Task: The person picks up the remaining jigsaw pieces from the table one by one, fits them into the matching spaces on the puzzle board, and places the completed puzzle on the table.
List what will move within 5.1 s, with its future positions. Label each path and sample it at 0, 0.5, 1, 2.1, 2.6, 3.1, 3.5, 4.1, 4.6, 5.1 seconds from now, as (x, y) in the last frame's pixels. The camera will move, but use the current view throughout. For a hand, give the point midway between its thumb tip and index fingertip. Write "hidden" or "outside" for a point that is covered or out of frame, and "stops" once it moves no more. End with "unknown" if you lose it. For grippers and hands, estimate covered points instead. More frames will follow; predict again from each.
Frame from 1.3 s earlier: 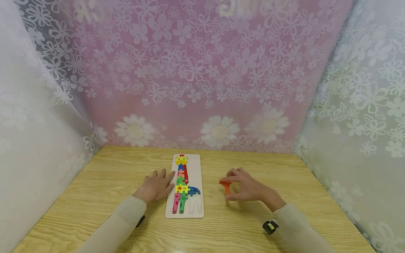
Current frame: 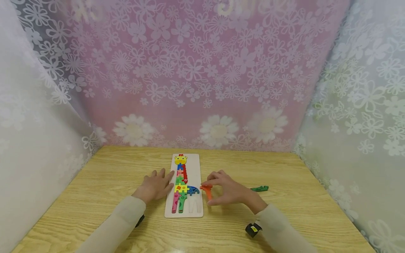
orange giraffe leg puzzle piece: (208, 192) (205, 194) (199, 197) (191, 201) stops
right hand: (208, 194) (204, 196) (199, 198) (191, 202) (192, 202) (192, 202) (192, 203) (191, 203) (202, 198) (229, 189)

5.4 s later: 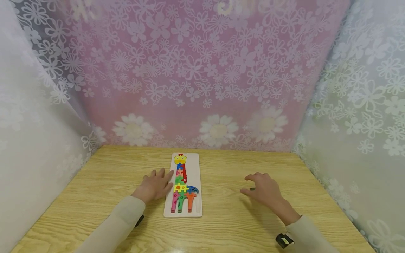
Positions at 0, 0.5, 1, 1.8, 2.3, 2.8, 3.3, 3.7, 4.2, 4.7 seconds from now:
dark green giraffe leg puzzle piece: (253, 189) (259, 188) (251, 188) (246, 189) (238, 192) (229, 190) (226, 191) (219, 194) (212, 196) (210, 195)
right hand: (246, 185) (257, 188) (250, 191) (246, 191) (239, 192) (230, 191) (227, 193) (222, 196) (215, 198) (211, 198)

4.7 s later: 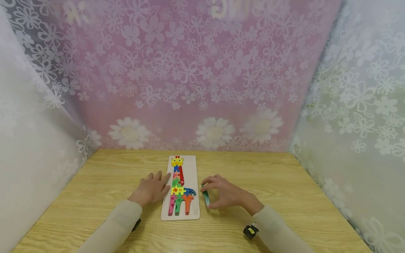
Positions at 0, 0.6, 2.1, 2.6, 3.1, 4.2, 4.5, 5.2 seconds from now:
dark green giraffe leg puzzle piece: (206, 197) (202, 203) (195, 205) stops
right hand: (208, 199) (203, 204) (196, 206) stops

